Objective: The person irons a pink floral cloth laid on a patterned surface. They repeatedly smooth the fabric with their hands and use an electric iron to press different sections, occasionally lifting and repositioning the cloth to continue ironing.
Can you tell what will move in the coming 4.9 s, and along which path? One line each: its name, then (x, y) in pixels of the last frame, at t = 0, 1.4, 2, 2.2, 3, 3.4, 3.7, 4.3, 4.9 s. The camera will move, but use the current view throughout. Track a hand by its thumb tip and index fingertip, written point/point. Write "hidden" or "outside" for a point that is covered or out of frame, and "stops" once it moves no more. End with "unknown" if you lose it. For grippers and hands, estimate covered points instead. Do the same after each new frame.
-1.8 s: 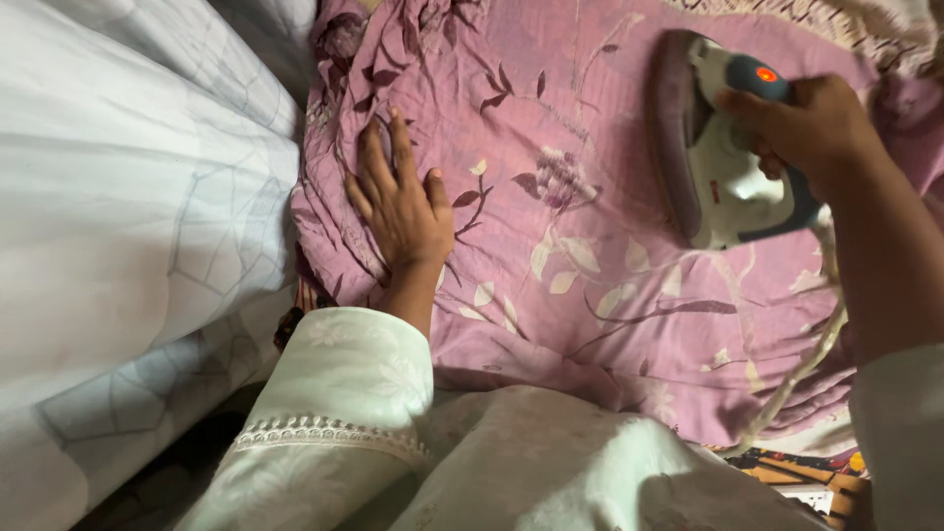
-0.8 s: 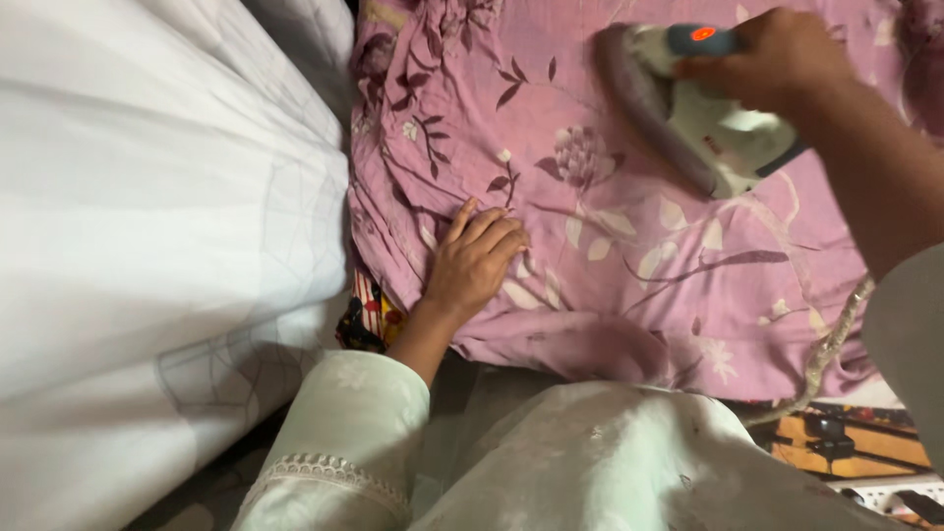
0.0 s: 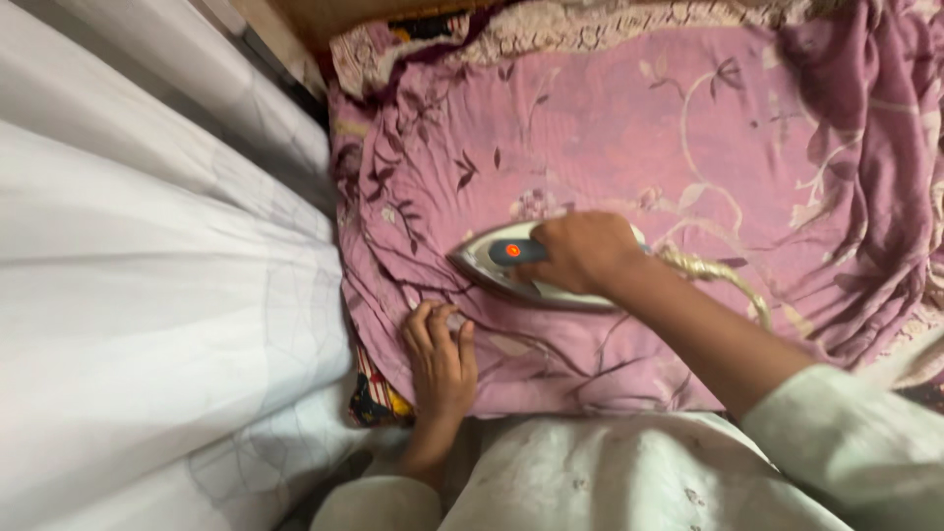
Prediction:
electric iron: (543, 268) (716, 205) (715, 242) (723, 234) (746, 234) (743, 241) (792, 236) outside outside
pink floral cloth: (634, 192) (678, 227) (697, 190) (682, 190) stops
left hand: (472, 325)/(454, 306) (803, 399)/(830, 391) (779, 405)/(816, 394) (697, 333)/(712, 311) (633, 340)/(592, 237) (636, 338)/(595, 234) (639, 327)/(591, 235) (644, 298)/(586, 233) (639, 293)/(583, 232)
right hand: (517, 282)/(549, 257) (747, 211)/(770, 188) (754, 254)/(777, 228) (751, 232)/(771, 214) (742, 241)/(765, 240) (754, 246)/(771, 231) (881, 258)/(888, 239) outside outside

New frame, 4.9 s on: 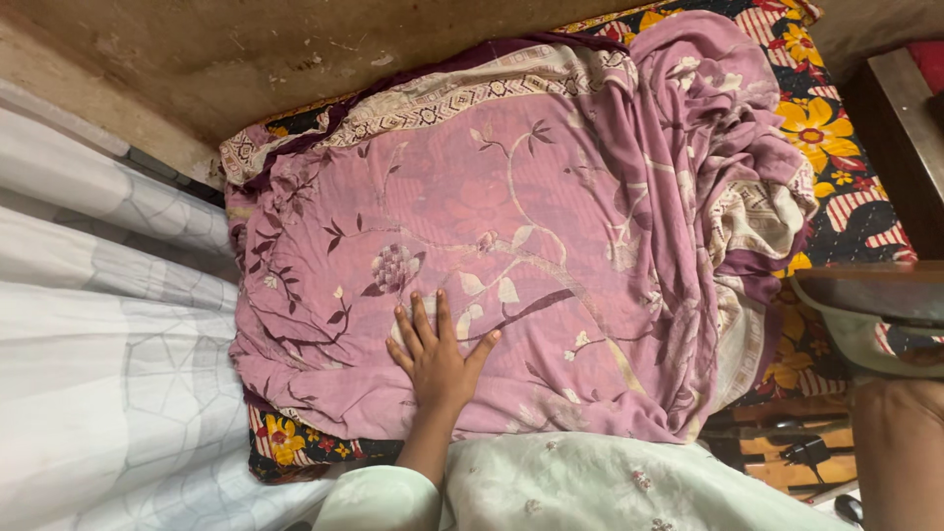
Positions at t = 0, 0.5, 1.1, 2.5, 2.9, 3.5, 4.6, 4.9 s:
electric iron: (878, 313) (870, 299) (868, 282) stops
pink floral cloth: (509, 243) (509, 243) (509, 243) (482, 262) (503, 268) (495, 260) (465, 202) (448, 182)
left hand: (497, 336)/(437, 291) (493, 336)/(435, 297) (422, 342)/(411, 309) (353, 337)/(359, 317) (367, 361)/(360, 363) (365, 241)/(317, 221) (305, 125)/(295, 130) (339, 138)/(329, 122)
right hand: (935, 379)/(922, 382) (927, 348)/(910, 355) (779, 299)/(819, 322) (615, 243)/(619, 232) (623, 309)/(630, 309) (570, 179)/(589, 154) (609, 62)/(618, 60) (527, 74)/(548, 50)

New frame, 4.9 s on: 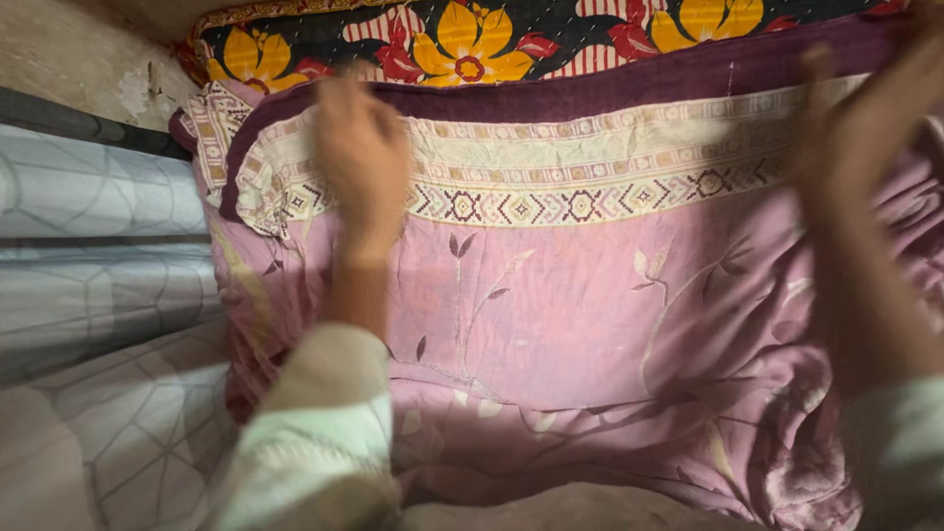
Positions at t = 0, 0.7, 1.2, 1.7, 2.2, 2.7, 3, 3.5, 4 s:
pink floral cloth: (575, 280) (585, 295) (584, 287) (580, 285) (583, 296) (566, 289) (560, 283) (597, 278) (597, 278)
left hand: (378, 109)/(359, 72) (501, 114)/(472, 70) (501, 51)/(495, 32) (501, 61)/(499, 52) (526, 157)/(521, 108) (419, 133)/(382, 116) (389, 112)/(368, 105) (484, 315)/(470, 268) (477, 372)/(423, 341)
right hand: (781, 58)/(857, 12) (772, 175)/(816, 130) (811, 30)/(837, 12) (825, 33)/(848, 16) (644, 188)/(654, 131) (605, 176)/(611, 126) (544, 150)/(534, 100) (703, 283)/(745, 225) outside

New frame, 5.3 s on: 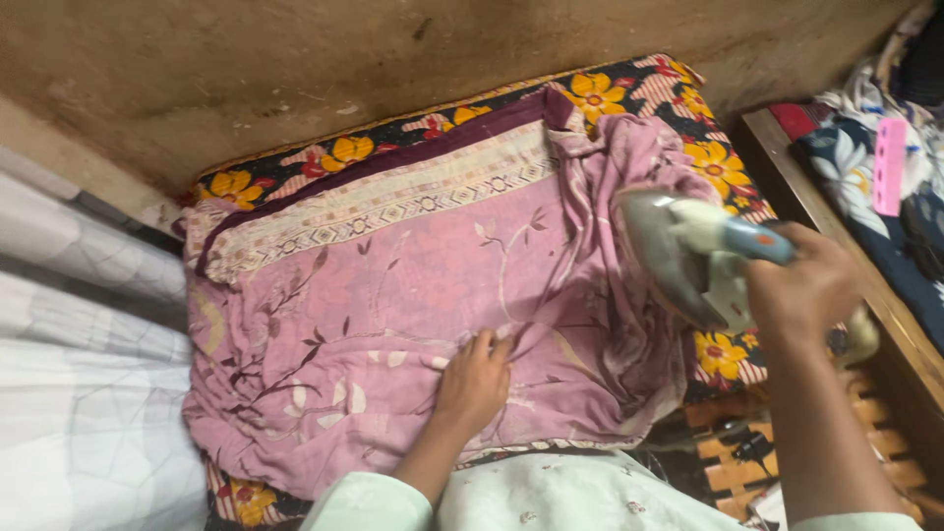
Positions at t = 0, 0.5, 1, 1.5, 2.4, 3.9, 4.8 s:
electric iron: (696, 258) (482, 230) (404, 250) (355, 167) (350, 162) (374, 161) (453, 187)
pink floral cloth: (443, 302) (478, 306) (417, 295) (425, 261) (423, 262) (399, 241) (440, 253)
left hand: (509, 369)/(509, 341) (497, 392)/(508, 374) (307, 236)/(306, 239) (285, 180)/(276, 178) (278, 195)/(278, 189) (257, 186)/(238, 176) (289, 150)/(279, 147)
right hand: (767, 264)/(767, 238) (487, 212)/(478, 197) (385, 244)/(401, 221) (335, 154)/(348, 130) (328, 156)/(348, 132) (334, 147)/(368, 134) (420, 122)/(424, 111)

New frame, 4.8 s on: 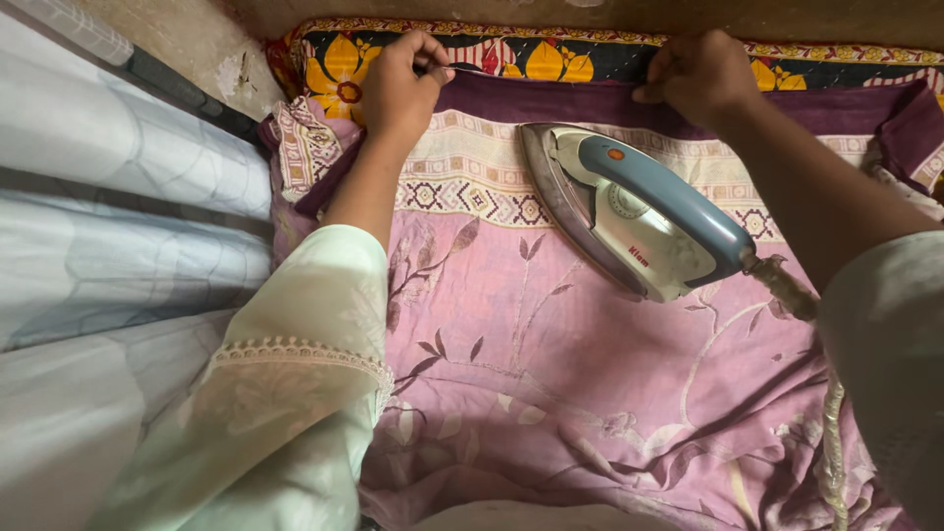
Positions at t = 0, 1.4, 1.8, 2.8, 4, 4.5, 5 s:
electric iron: (637, 214) (614, 137) (587, 152) (476, 190) (583, 286) (771, 297) (821, 227)
left hand: (450, 72)/(439, 63) (441, 96)/(419, 73) (384, 108)/(359, 101) (384, 269)/(371, 236) (338, 262)/(325, 221) (453, 260)/(434, 220) (483, 292)/(470, 243)
right hand: (646, 100)/(662, 84) (605, 126)/(647, 92) (560, 137)/(624, 115) (423, 167)/(488, 171) (570, 255)/(601, 261) (827, 244)/(805, 293) (888, 166)/(868, 190)

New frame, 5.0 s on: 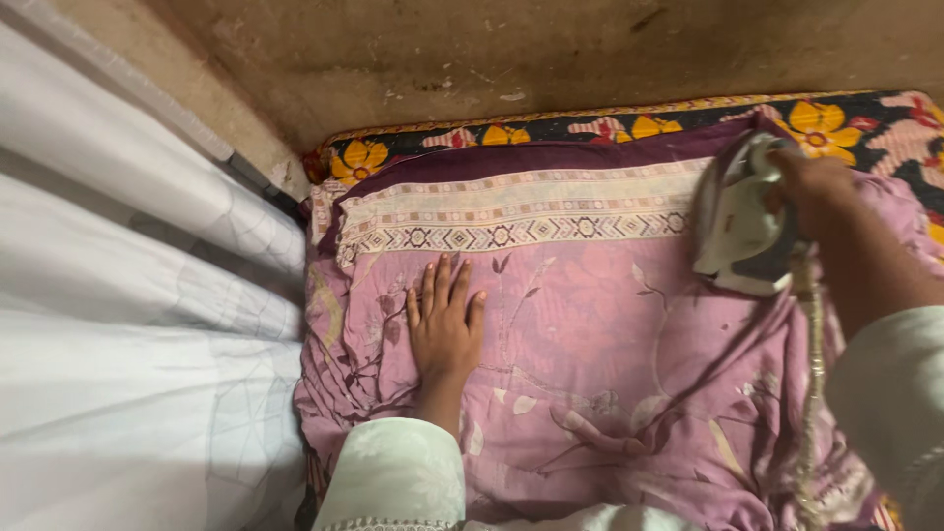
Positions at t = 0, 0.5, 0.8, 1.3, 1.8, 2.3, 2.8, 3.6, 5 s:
electric iron: (749, 214) (729, 225) (652, 221) (640, 233) (636, 189) (668, 278) (541, 272) (667, 315) outside
left hand: (482, 295)/(466, 260) (483, 294)/(468, 259) (479, 294)/(463, 260) (476, 295)/(460, 261) (477, 293)/(459, 260) (426, 318)/(400, 285) (414, 327)/(392, 296) (434, 346)/(404, 303) (644, 443)/(631, 390)
right hand: (773, 157)/(771, 179) (741, 172)/(740, 189) (646, 172)/(653, 192) (620, 196)/(644, 218) (616, 152)/(656, 177) (658, 228)/(671, 256) (512, 240)/(538, 261) (652, 277)/(691, 282) outside

